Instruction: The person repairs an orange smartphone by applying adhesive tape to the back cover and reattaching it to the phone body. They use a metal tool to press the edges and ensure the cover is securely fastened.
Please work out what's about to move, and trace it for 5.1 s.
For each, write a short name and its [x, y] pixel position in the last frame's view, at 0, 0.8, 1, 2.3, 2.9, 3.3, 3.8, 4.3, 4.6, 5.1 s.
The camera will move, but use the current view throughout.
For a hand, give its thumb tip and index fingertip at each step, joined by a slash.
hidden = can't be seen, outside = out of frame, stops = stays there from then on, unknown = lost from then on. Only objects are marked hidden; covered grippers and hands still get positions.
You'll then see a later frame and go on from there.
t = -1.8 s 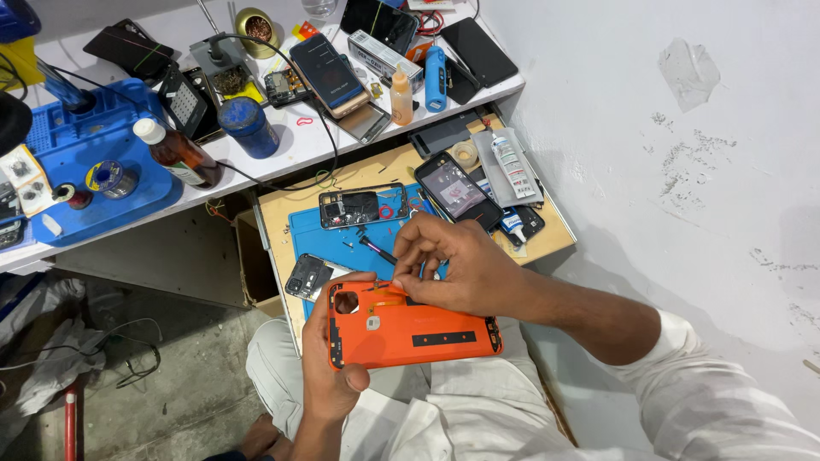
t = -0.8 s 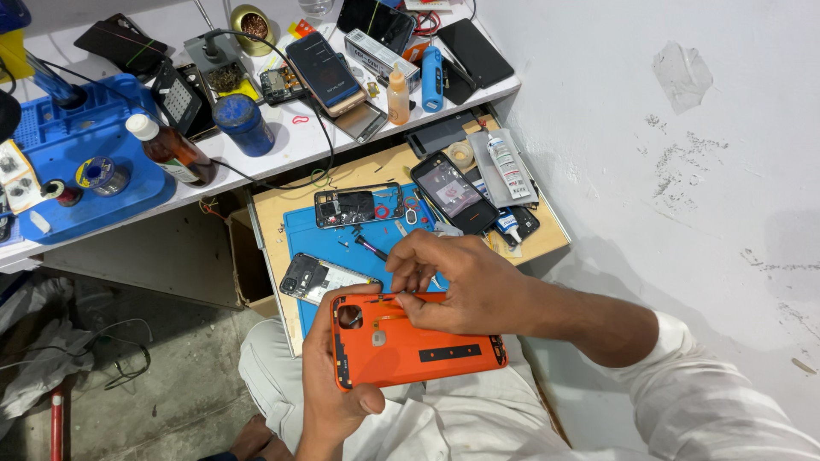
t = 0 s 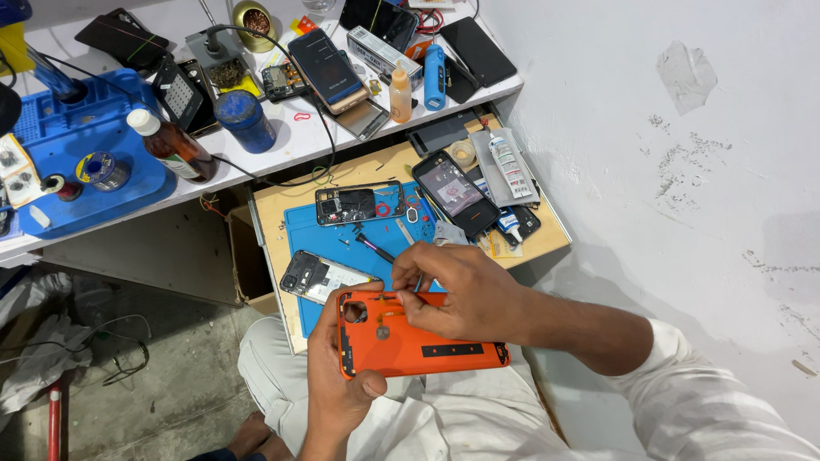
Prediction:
left hand: [373, 393]/[377, 292] [418, 397]/[386, 293] [426, 384]/[391, 295] [378, 315]/[390, 298] [381, 313]/[389, 298] [381, 315]/[389, 300] stops

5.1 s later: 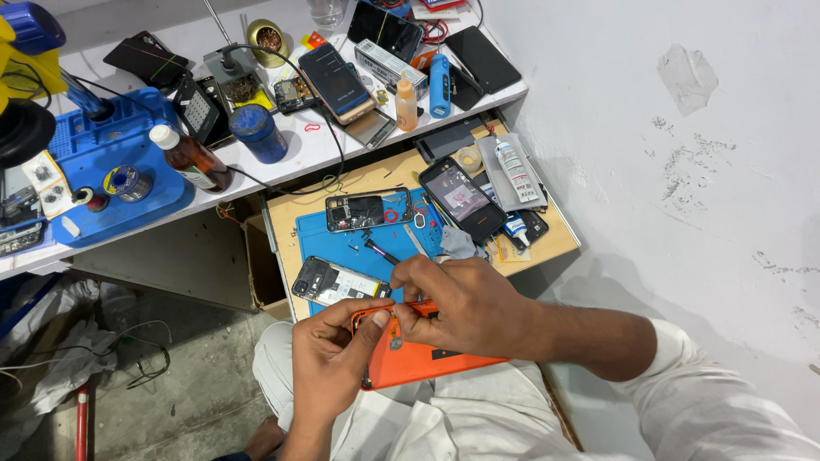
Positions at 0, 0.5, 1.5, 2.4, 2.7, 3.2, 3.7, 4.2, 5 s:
orange phone back cover: [427, 347] [429, 345] [414, 326] [408, 327] [406, 330] [402, 335] [402, 334] [400, 324] [397, 336]
left hand: [383, 317]/[390, 305] [381, 314]/[389, 298] [362, 304]/[371, 287] [371, 309]/[383, 298] [372, 308]/[383, 299] [377, 305]/[387, 300] [374, 305]/[381, 308] [363, 303]/[371, 309] [376, 306]/[376, 319]
right hand: [397, 314]/[403, 282] [398, 311]/[398, 278] [411, 292]/[399, 248] [399, 300]/[397, 279] [393, 297]/[398, 288] [394, 297]/[394, 287] [398, 300]/[388, 281] [406, 283]/[399, 252] [392, 297]/[380, 276]

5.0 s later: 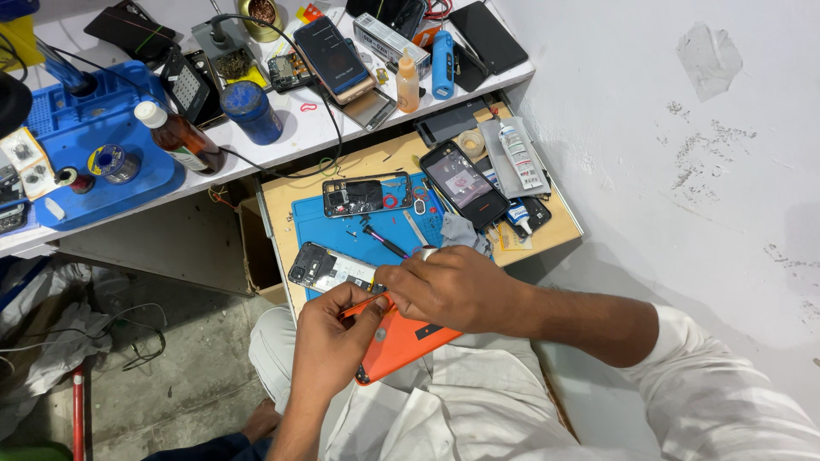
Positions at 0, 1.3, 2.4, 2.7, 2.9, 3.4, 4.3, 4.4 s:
orange phone back cover: [402, 333] [405, 331] [409, 332] [409, 334] [409, 334] [415, 342] [426, 290] [425, 289]
left hand: [381, 302]/[380, 315] [385, 304]/[375, 320] [385, 306]/[376, 323] [386, 306]/[376, 325] [386, 306]/[378, 324] [390, 316]/[382, 335] [407, 264]/[394, 278] [401, 263]/[393, 275]
right hand: [397, 294]/[386, 273] [397, 307]/[407, 290] [406, 306]/[409, 293] [408, 307]/[410, 295] [408, 306]/[411, 295] [412, 315]/[416, 312] [416, 265]/[411, 237] [411, 262]/[410, 234]

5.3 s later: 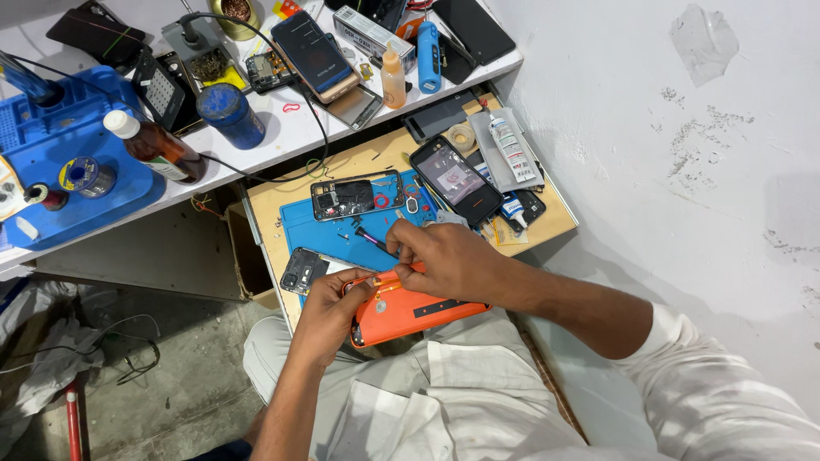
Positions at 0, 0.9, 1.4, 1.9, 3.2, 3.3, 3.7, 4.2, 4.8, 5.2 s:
orange phone back cover: [414, 307] [371, 332] [362, 317] [348, 289] [362, 260] stops
roll of white adhesive tape: [461, 136] [461, 136] [461, 136] [461, 136] [463, 140] [464, 139] [469, 128] [419, 244] [426, 266] [431, 275]
left hand: [373, 285]/[383, 283] [339, 314]/[352, 312] [315, 310]/[340, 294] [318, 291]/[313, 270] [312, 317]/[308, 311] [314, 318]/[311, 313] [345, 308]/[344, 296] [421, 269]/[416, 254] [427, 293]/[424, 276] [427, 296]/[424, 282]
right hand: [398, 276]/[397, 250] [399, 290]/[389, 281] [400, 285]/[391, 272] [400, 296]/[399, 271] [465, 163]/[464, 149] [463, 160]/[463, 147] [470, 142]/[468, 145] [433, 275]/[425, 257] [431, 262]/[415, 244] [437, 266]/[423, 250]

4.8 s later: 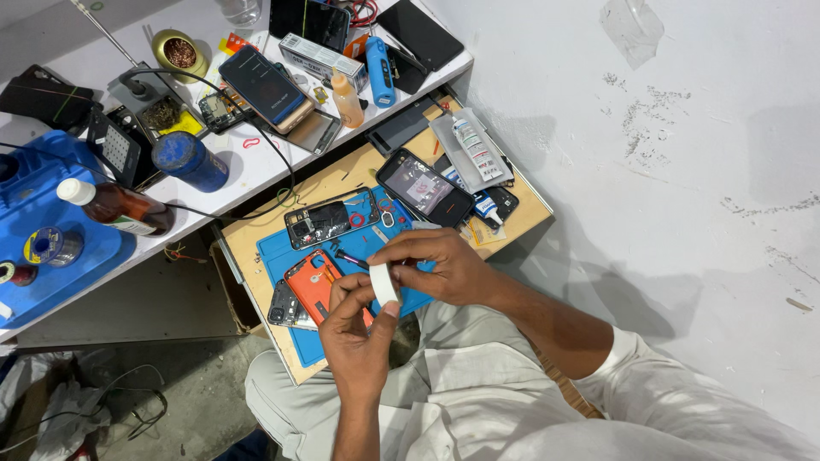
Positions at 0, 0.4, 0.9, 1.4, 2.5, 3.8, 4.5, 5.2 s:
roll of white adhesive tape: [384, 284] [389, 294] [386, 295] [384, 300] [384, 312] [381, 311] [384, 311] [385, 322]
left hand: [396, 307]/[392, 290] [396, 311]/[393, 296] [395, 315]/[389, 298] [391, 318]/[389, 306] [386, 332]/[391, 315] [382, 330]/[390, 310] [384, 332]/[387, 312] [386, 333]/[388, 318]
right hand: [396, 276]/[375, 261] [401, 279]/[382, 267] [388, 290]/[369, 268] [392, 291]/[373, 276] [395, 306]/[378, 284] [397, 304]/[370, 287] [402, 302]/[376, 286] [402, 316]/[381, 300]

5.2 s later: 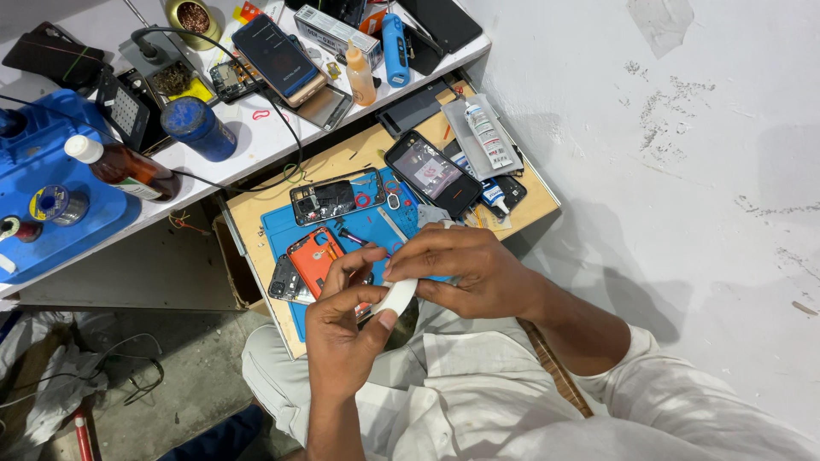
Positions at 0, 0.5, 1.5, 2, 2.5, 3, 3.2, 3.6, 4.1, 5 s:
roll of white adhesive tape: [397, 297] [397, 285] [405, 300] [401, 304] [402, 307] [388, 278] [369, 281] [371, 284] [383, 285] [386, 296]
left hand: [394, 312]/[397, 298] [394, 309]/[401, 288] [390, 312]/[406, 307] [388, 305]/[399, 312] [383, 308]/[396, 313] [394, 301]/[392, 281] [391, 300]/[376, 281] [397, 299]/[378, 282] [397, 304]/[385, 283] [395, 310]/[372, 285]
right hand: [412, 296]/[393, 278] [411, 283]/[390, 262] [422, 295]/[401, 277] [414, 302]/[395, 285] [417, 303]/[394, 288] [414, 278]/[394, 247] [409, 292]/[403, 274] [395, 291]/[406, 277] [413, 281]/[394, 253] [396, 273]/[394, 269]

